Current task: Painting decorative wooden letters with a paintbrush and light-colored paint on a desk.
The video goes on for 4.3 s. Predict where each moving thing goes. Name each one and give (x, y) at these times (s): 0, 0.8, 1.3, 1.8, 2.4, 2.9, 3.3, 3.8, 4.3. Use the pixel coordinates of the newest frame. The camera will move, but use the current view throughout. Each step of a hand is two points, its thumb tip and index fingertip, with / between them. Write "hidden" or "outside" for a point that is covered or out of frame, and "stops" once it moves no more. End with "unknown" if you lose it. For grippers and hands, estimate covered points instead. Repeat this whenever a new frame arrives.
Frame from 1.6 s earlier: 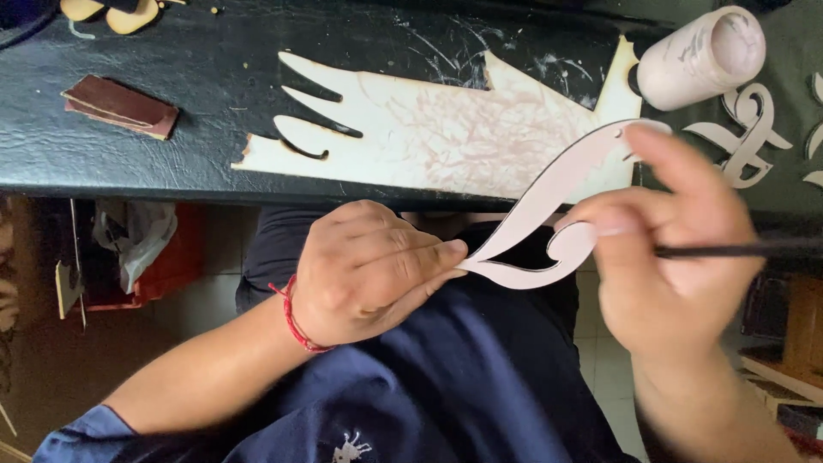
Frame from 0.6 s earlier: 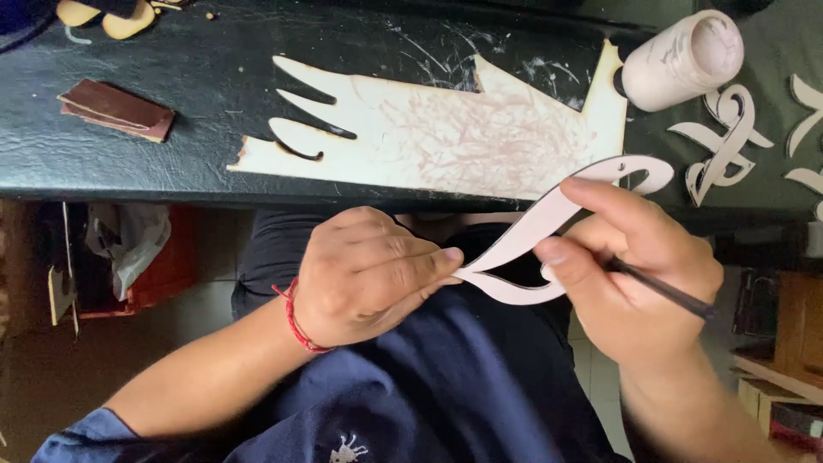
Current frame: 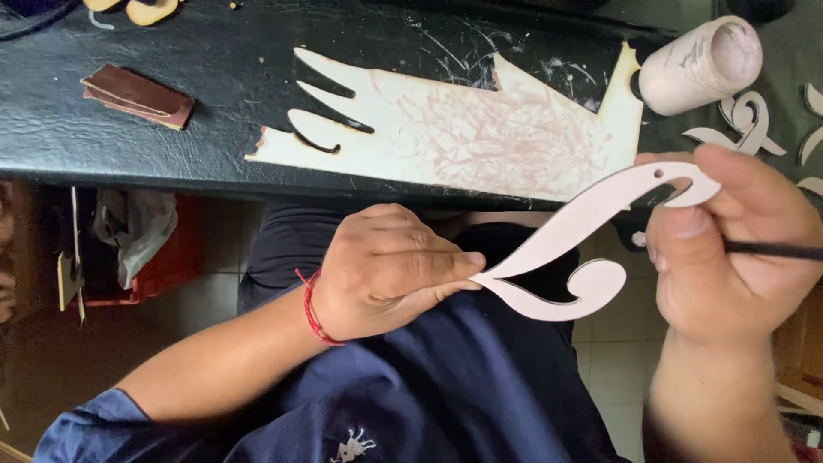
pale pink wooden script letter: (572, 228) (540, 266) (574, 162) (557, 166) (536, 159) stops
black-handled paintbrush: (752, 250) (714, 293) (754, 195) (668, 145) (634, 141) (822, 194) outside outside outside
left hand: (477, 288)/(480, 265) (549, 292)/(487, 297) (438, 197)/(496, 258) (461, 232)/(462, 216) (470, 205)/(474, 191) (474, 197)/(475, 182) (482, 185)/(485, 164) (482, 188)/(489, 165) (478, 191)/(487, 170)
right hand: (680, 211)/(714, 149) (599, 247)/(597, 218) (682, 174)/(675, 191) (633, 150)/(639, 190) (600, 138)/(612, 146) unknown

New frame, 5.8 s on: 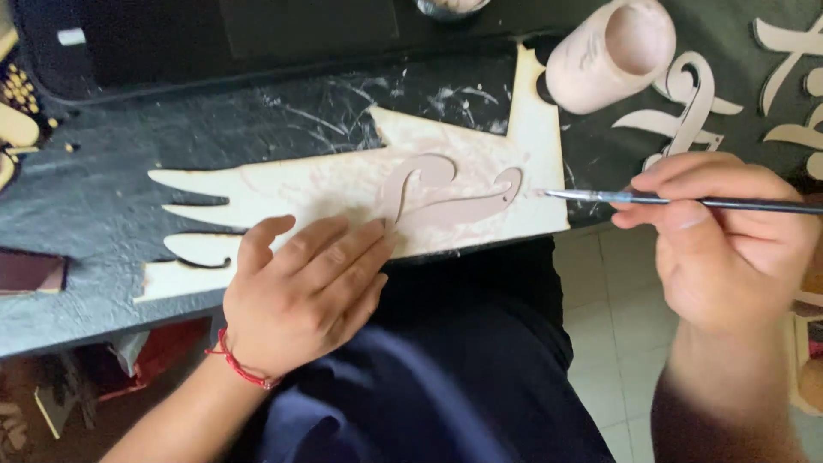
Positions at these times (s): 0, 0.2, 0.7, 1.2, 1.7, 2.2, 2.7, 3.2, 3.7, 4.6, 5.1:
pale pink wooden script letter: (447, 206) (447, 208) (444, 207) (442, 207) (443, 208) (440, 210) (441, 208) (439, 215) (446, 223) (464, 241) (459, 239)
black-handled paintbrush: (694, 202) (670, 225) (621, 231) (614, 234) (630, 231) (595, 235) (595, 208) (652, 258) (591, 348) (590, 356) (586, 348)
left hand: (386, 271)/(388, 235) (384, 275)/(387, 236) (381, 275)/(385, 240) (379, 277)/(385, 240) (379, 280)/(385, 243) (379, 282)/(385, 244) (378, 285)/(384, 246) (375, 279)/(381, 255) (389, 281)/(398, 260) (416, 322)/(414, 318) (409, 328)/(414, 318)
right hand: (679, 202)/(671, 191) (633, 213)/(633, 213) (566, 216)/(569, 225) (547, 218)/(551, 225) (574, 215)/(592, 213) (516, 211)/(529, 227) (538, 189)/(553, 210) (616, 231)/(602, 242) (569, 348)/(597, 333) (557, 319)/(554, 312) (555, 306)/(547, 305)

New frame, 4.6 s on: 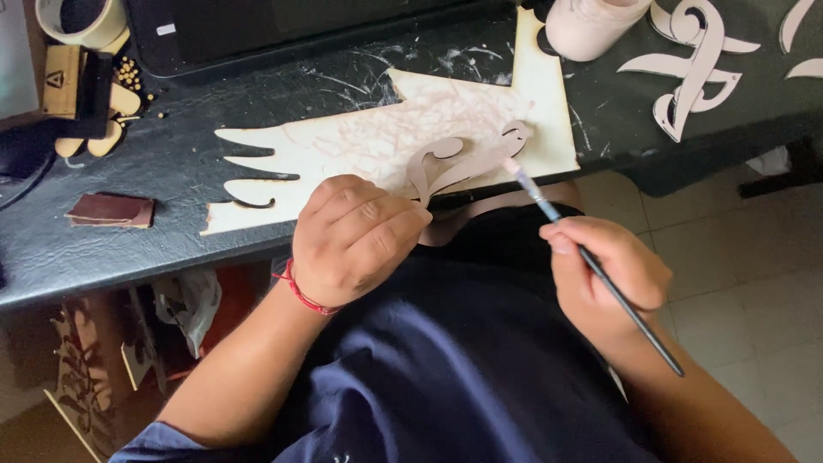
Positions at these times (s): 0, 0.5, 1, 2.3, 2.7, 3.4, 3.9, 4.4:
pale pink wooden script letter: (468, 163) (462, 160) (458, 157) (445, 154) stops
black-handled paintbrush: (594, 265) (591, 260) (687, 191) (581, 129) (587, 111) (601, 108) (592, 112) (652, 89)
left hand: (422, 220)/(421, 221) (414, 223)/(420, 219) (401, 209)/(413, 199) (407, 193)/(410, 181) stops
right hand: (560, 233)/(557, 227) (559, 223)/(551, 224) (651, 171)/(658, 161) (501, 126)/(516, 134) (503, 115)/(521, 121) (532, 110)/(549, 120) (522, 116)/(537, 122) (583, 87)/(591, 101)

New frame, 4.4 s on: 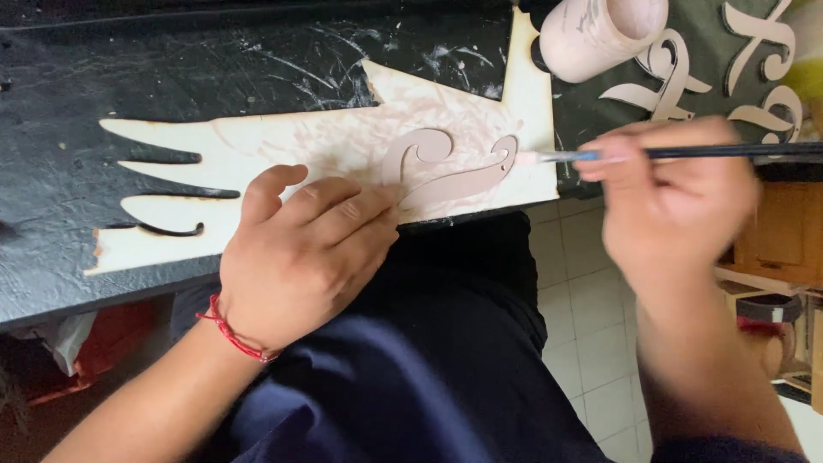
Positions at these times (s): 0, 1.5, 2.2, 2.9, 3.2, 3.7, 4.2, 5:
black-handled paintbrush: (675, 153) (679, 147) (600, 220) (559, 223) (617, 222) (573, 213) (610, 213) (672, 193)
right hand: (602, 135)/(606, 150) (600, 124)/(605, 137) (568, 193)/(582, 200) (543, 211)/(558, 215) (604, 215)/(615, 213) (563, 208)/(570, 207) (599, 213)/(609, 208) (599, 167)/(612, 171)

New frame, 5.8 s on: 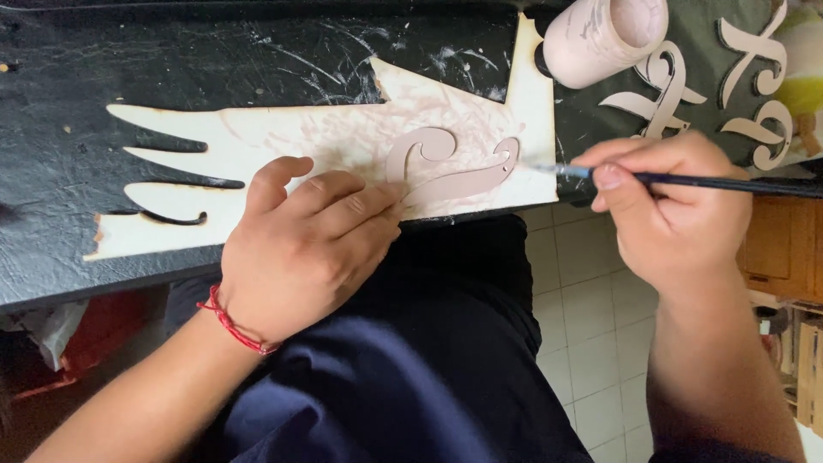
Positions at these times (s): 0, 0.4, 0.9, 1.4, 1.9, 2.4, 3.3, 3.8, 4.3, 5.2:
black-handled paintbrush: (682, 180) (663, 190) (666, 143) (672, 140) (661, 141) (652, 151) (670, 146) (657, 157) (661, 222) (660, 166)
right hand: (601, 159)/(607, 176) (588, 171)/(596, 194) (602, 126)/(611, 151) (594, 116)/(611, 132) (580, 115)/(588, 137) (565, 121)/(575, 141) (581, 123)/(599, 139) (564, 133)/(579, 146) (576, 183)/(586, 197) (566, 166)/(575, 166)

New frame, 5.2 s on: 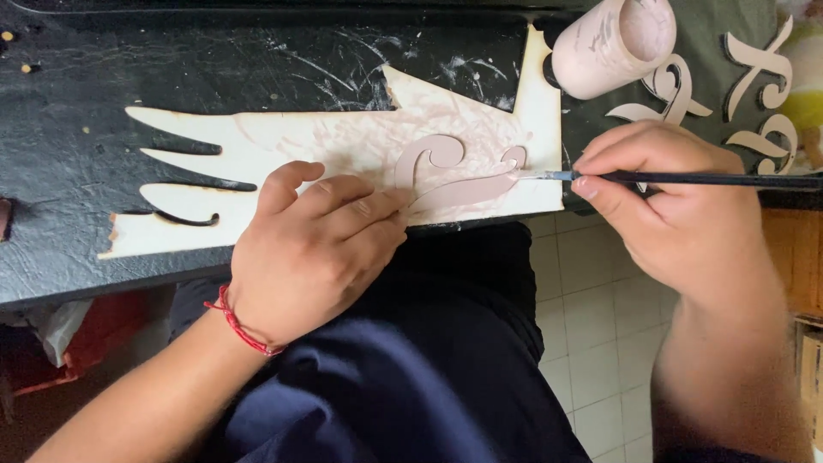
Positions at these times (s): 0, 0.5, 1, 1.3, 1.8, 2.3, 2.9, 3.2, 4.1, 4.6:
pale pink wooden script letter: (459, 190) (459, 190) (460, 191) (464, 186) (472, 188) (477, 184) (479, 180) (469, 196) (462, 194) (461, 192)
black-handled paintbrush: (669, 177) (672, 158) (813, 49) outside outside outside (778, 108) (642, 193) (610, 224) (596, 250)
left hand: (403, 229)/(406, 220) (403, 230)/(404, 221) (403, 239)/(404, 224) (410, 239)/(411, 215) (416, 240)/(417, 218) (419, 242)/(415, 229) (417, 248)/(404, 234) (408, 248)/(402, 235) stops
right hand: (575, 175)/(584, 175) (591, 169)/(580, 149) unknown

